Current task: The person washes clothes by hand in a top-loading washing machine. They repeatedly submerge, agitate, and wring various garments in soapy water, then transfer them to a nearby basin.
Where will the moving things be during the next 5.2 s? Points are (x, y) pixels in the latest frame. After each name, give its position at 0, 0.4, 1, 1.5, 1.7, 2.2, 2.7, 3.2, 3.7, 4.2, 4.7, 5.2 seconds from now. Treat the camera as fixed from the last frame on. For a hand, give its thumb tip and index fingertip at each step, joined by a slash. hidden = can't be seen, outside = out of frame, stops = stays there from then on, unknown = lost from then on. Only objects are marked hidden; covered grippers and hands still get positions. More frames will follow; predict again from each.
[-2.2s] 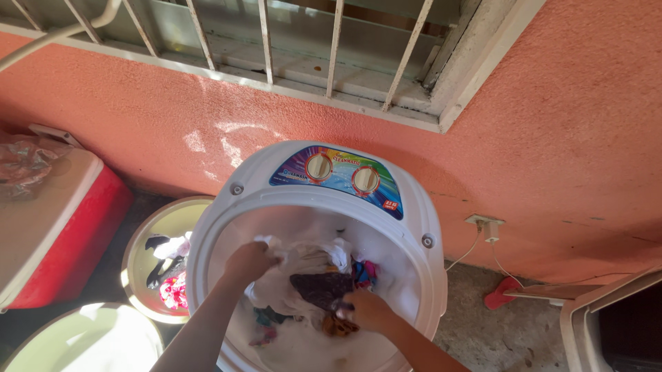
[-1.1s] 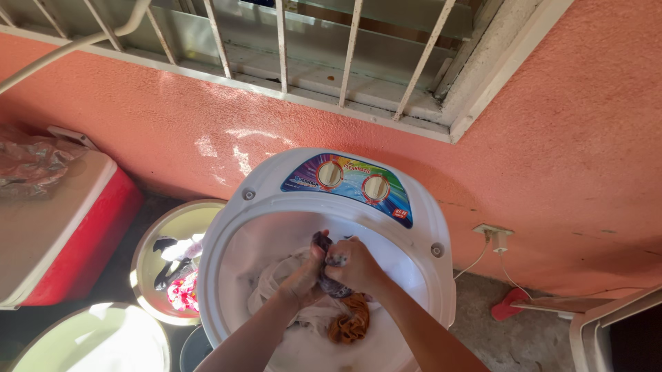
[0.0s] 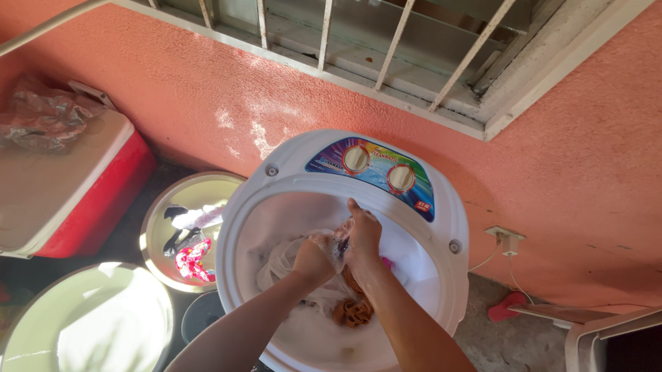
dark purple garment: (342, 246) (281, 219) (186, 222) stops
large white garment: (295, 274) (295, 274) (295, 274) (312, 279) (309, 279) (292, 285) (313, 266) (345, 252) (324, 240) (324, 230) (295, 223) (303, 277)
orange garment: (353, 307) (353, 307) (353, 307) (351, 296) (347, 292) (347, 306) (347, 306) (347, 306) (347, 306) (347, 306) hidden hidden
red garment: hidden hidden hidden hidden hidden hidden hidden hidden (305, 309) (307, 301) (300, 317) (326, 294)
left hand: (343, 253)/(339, 251) (271, 218)/(250, 201) (214, 176)/(214, 171) (337, 266)/(340, 250) (322, 263)/(327, 237) (306, 275)/(314, 242) (301, 272)/(310, 241) (366, 241)/(369, 224) (327, 200)/(326, 187) (324, 213)/(327, 196) (273, 185)/(270, 165) (302, 300)/(325, 270)
right hand: (351, 199)/(355, 216) (254, 194)/(260, 190) (220, 185)/(223, 173) (352, 288)/(367, 276) (346, 281)/(369, 264) (302, 288)/(311, 285) (338, 265)/(351, 238) (330, 286)/(332, 256) (355, 284)/(351, 267) (325, 281)/(326, 270) (348, 283)/(347, 277) (336, 263)/(340, 248)

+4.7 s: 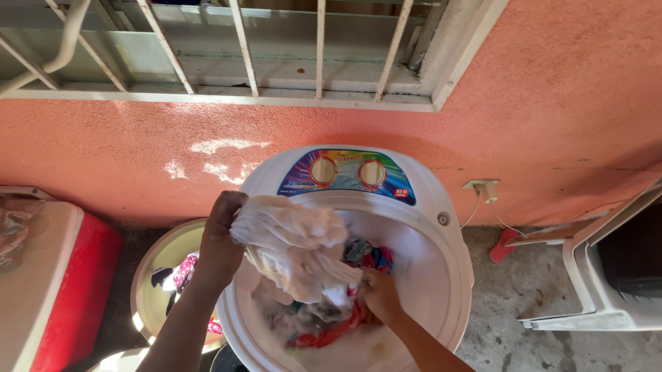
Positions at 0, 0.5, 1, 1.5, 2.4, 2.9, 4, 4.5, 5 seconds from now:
large white garment: (295, 246) (320, 293) (324, 265) (325, 293) (293, 297) (297, 298) (293, 276) (322, 255) (308, 270)
red garment: (331, 329) (347, 300) (366, 266) hidden hidden hidden (342, 272) (383, 256) (370, 271)
left hand: (262, 224)/(252, 206) (328, 317)/(339, 280) (312, 280)/(314, 251) (354, 293)/(348, 273) (304, 259)/(308, 261) (309, 262)/(305, 261) (312, 249)/(316, 246) (312, 250)/(303, 234) (326, 259)/(325, 236)
right hand: (363, 280)/(359, 275) (346, 273)/(346, 259) (375, 248)/(379, 241) (349, 283)/(350, 269) (337, 308)/(343, 282) (328, 282)/(323, 262) (335, 289)/(333, 269) (372, 277)/(369, 256) (327, 292)/(334, 272)

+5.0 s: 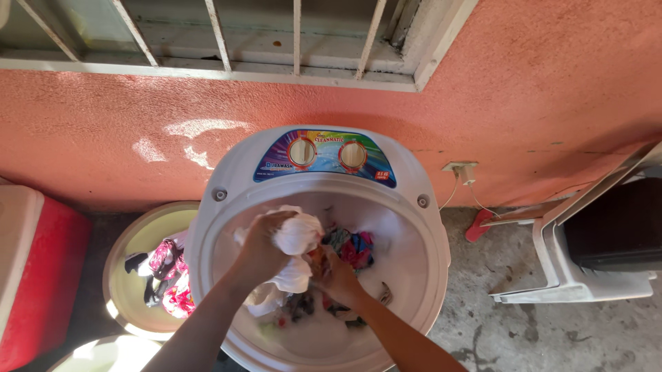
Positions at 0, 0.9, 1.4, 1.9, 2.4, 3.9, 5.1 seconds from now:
large white garment: (288, 258) (289, 236) (290, 236) (315, 256) (334, 255) (317, 236) (318, 220)
red garment: (352, 257) (327, 287) (327, 287) hidden hidden hidden hidden
left hand: (307, 247)/(305, 223) (317, 214)/(310, 211) (210, 206)/(239, 212) (276, 232)/(315, 233) (314, 247)/(312, 235) (331, 258)/(300, 198) (283, 189)/(300, 188)
right hand: (311, 278)/(317, 258) (353, 261)/(350, 255) (334, 227)/(332, 222) (332, 250)/(326, 245) (397, 250)/(354, 245) (347, 216)/(341, 217) (312, 247)/(305, 245)

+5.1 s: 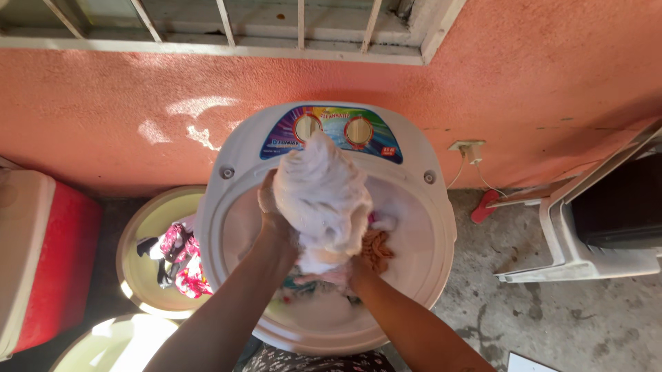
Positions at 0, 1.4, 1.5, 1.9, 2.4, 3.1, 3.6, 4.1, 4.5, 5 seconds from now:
large white garment: (322, 202) (311, 202) (292, 200) (170, 200) (176, 234) stops
small pale sudsy garment: hidden hidden hidden hidden hidden (329, 219) (339, 226) (333, 233) (342, 206) (330, 210)
left hand: (289, 165)/(306, 165) (257, 207)/(250, 204) (229, 210)/(213, 211) (117, 204)/(111, 194) (172, 195)/(179, 177) (317, 222)/(316, 211) (325, 233)/(325, 220) (321, 249)/(327, 227) (327, 191)/(331, 193) (328, 200)/(327, 195)
right hand: (318, 225)/(310, 223) (289, 174)/(310, 166) (257, 171)/(280, 161) (116, 185)/(113, 169) (169, 186)/(162, 180) (346, 228)/(348, 212) (350, 237)/(346, 214) (333, 257)/(333, 241) (341, 204)/(340, 194) (322, 204)/(323, 199)

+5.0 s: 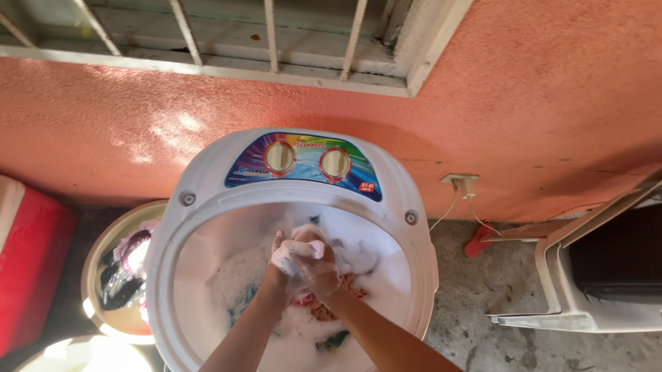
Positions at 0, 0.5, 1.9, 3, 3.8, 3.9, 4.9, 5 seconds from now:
teal garment: (244, 303) (244, 303) (244, 303) (253, 320) (250, 288) (273, 271) (278, 271) (277, 278)
small pale sudsy garment: (300, 251) (296, 239) (204, 258) hidden hidden hidden hidden hidden
left hand: (300, 239)/(300, 232) (304, 245)/(305, 235) (232, 292)/(229, 273) (253, 297)/(261, 289) (257, 314)/(255, 269) (273, 297)/(271, 268) (260, 253)/(272, 241) (272, 264)/(272, 243)
right hand: (290, 245)/(292, 238) (280, 238)/(288, 219) (181, 241)/(193, 241) (268, 324)/(271, 310) (246, 291)/(252, 271) (262, 266)/(273, 242) (269, 328)/(278, 281) (279, 312)/(284, 273)

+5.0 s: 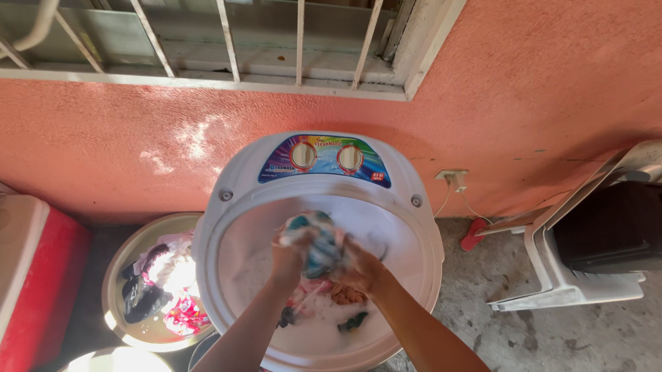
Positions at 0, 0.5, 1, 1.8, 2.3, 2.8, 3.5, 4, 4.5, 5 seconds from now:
teal garment: (316, 245) (324, 239) (312, 256) (131, 230) (177, 252) hidden hidden hidden hidden hidden
white patterned garment: (327, 256) (327, 256) (327, 256) (327, 256) (327, 256) (327, 256) (327, 256) (322, 270) (332, 253) (353, 250)
left hand: (311, 232)/(308, 217) (301, 225)/(304, 223) (305, 234)/(313, 238) (149, 225)/(144, 210) (241, 215)/(239, 202) (325, 239)/(325, 231) (309, 233)/(310, 222) (307, 276)/(312, 269) (316, 252)/(314, 238) (333, 241)/(331, 226)
right hand: (325, 265)/(322, 240) (315, 229)/(330, 219) (300, 254)/(301, 245) (158, 207)/(153, 191) (250, 204)/(245, 196) (340, 243)/(337, 239) (331, 221)/(331, 208) (326, 272)/(321, 265) (336, 256)/(332, 246) (364, 241)/(354, 221)

